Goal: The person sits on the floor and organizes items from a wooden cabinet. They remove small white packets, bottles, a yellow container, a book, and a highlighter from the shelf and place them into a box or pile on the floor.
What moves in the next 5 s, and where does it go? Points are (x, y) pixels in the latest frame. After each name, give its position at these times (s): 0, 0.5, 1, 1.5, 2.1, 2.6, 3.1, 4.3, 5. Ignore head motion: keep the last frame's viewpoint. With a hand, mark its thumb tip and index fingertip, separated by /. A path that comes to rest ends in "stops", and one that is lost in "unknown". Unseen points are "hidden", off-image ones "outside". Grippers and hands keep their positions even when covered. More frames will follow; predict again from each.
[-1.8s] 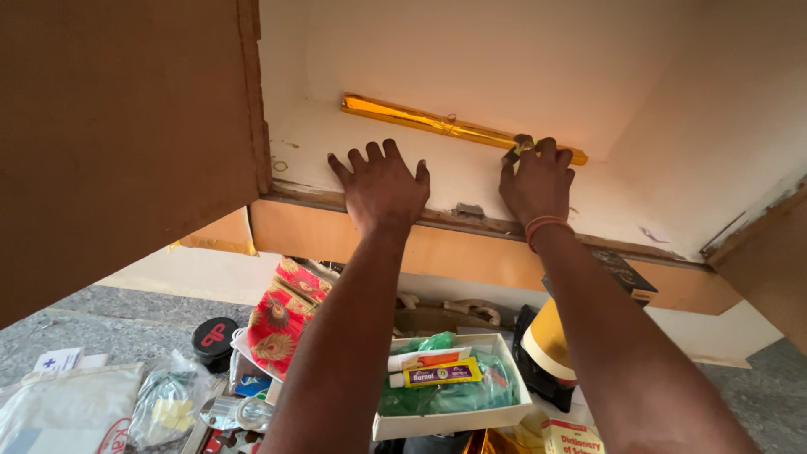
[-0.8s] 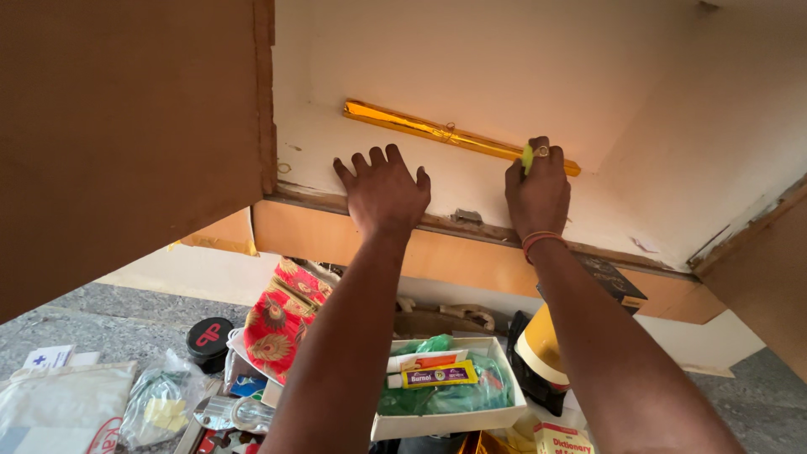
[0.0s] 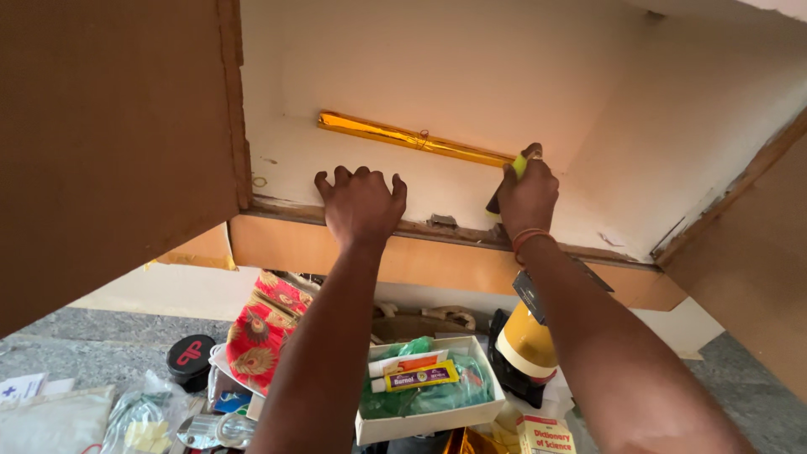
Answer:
black and neon yellow highlighter: (506, 185) (509, 186) (506, 188) (499, 185) (482, 203) (488, 207) (481, 241) (522, 423) (531, 453)
left hand: (395, 178)/(373, 198) (401, 184)/(378, 199) (435, 232)/(401, 197) (434, 239)/(400, 198) (433, 241)/(402, 198) (429, 254)/(404, 194) (443, 286)/(429, 235) outside/(464, 441) outside
right hand: (506, 163)/(521, 150) (509, 171)/(526, 159) (507, 174)/(519, 164) (497, 166)/(510, 155) (482, 185)/(500, 173) (493, 188)/(512, 174) (487, 218)/(505, 204) (554, 447)/(555, 402) outside/(557, 420)

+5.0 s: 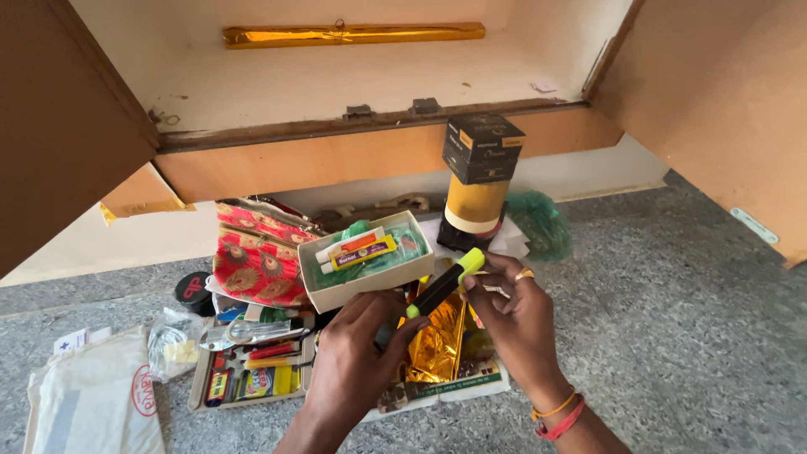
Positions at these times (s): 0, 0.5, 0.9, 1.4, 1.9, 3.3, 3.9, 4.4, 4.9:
black and neon yellow highlighter: (444, 284) (448, 288) (453, 292) (453, 300) (451, 298) (452, 283) (506, 257) (489, 280) (485, 285)
left hand: (421, 323)/(400, 309) (428, 330)/(409, 317) (441, 342)/(421, 331) (449, 353)/(423, 343) (449, 351)/(427, 316) (413, 322)/(397, 308) (415, 326)/(398, 314) (417, 328)/(399, 320) (416, 329)/(399, 322)
right hand: (468, 283)/(473, 257) (471, 303)/(473, 257) (468, 304)/(473, 254) (463, 308)/(466, 265) (465, 308)/(465, 266) (494, 276)/(494, 254) (531, 274)/(538, 255) (516, 299)/(520, 279) (512, 308)/(511, 279)

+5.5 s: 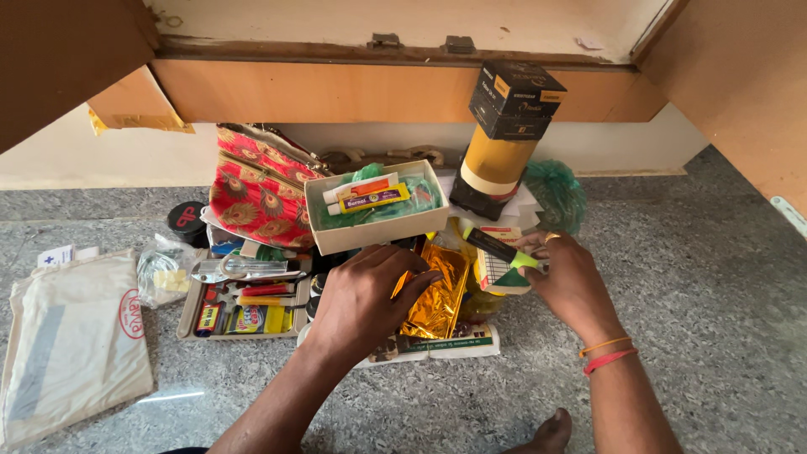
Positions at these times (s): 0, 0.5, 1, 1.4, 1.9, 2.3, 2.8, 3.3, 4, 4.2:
left hand: (432, 279)/(416, 272) (432, 279)/(417, 271) (430, 273)/(414, 266) (424, 271)/(415, 258) (411, 248)/(401, 225) (374, 44)/(361, 14) (362, 4)/outside (348, 17)/(315, 0) (340, 25)/(322, 16) (356, 27)/(331, 13)
right hand: (522, 271)/(523, 246) (521, 265)/(522, 244) (528, 238)/(538, 221) (556, 231)/(569, 208) (571, 219)/(588, 193) (553, 217)/(569, 191) (509, 224)/(518, 206) (406, 69)/(410, 50) (397, 15)/(403, 9) (401, 21)/(407, 17)

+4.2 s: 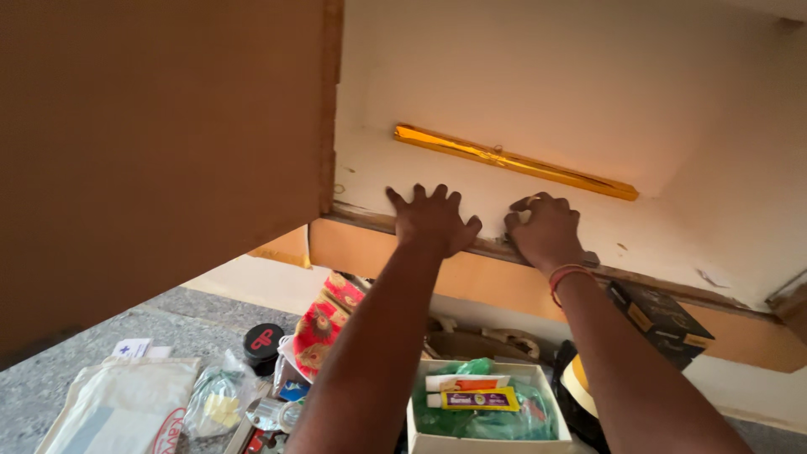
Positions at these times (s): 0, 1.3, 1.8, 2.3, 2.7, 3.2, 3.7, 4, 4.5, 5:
long roll of gold foil: (512, 161) (505, 162) (500, 160) (507, 161) (503, 162) (500, 165) (489, 188) (501, 183) (509, 186) (525, 184)
left hand: (473, 219)/(450, 200) (476, 201)/(456, 175) (468, 192)/(445, 164) (470, 196)/(449, 161) (470, 195)/(449, 170) (466, 192)/(447, 156) (473, 194)/(446, 169) (472, 200)/(439, 165) (458, 197)/(433, 179) (456, 197)/(441, 178)
right hand: (511, 216)/(515, 212) (472, 176)/(480, 150) (452, 167)/(468, 145) (453, 168)/(470, 151) (451, 169)/(466, 150) (448, 165)/(452, 144) (478, 118)/(495, 148) (498, 144)/(510, 157) (488, 204)/(492, 200) (489, 208)/(491, 217)

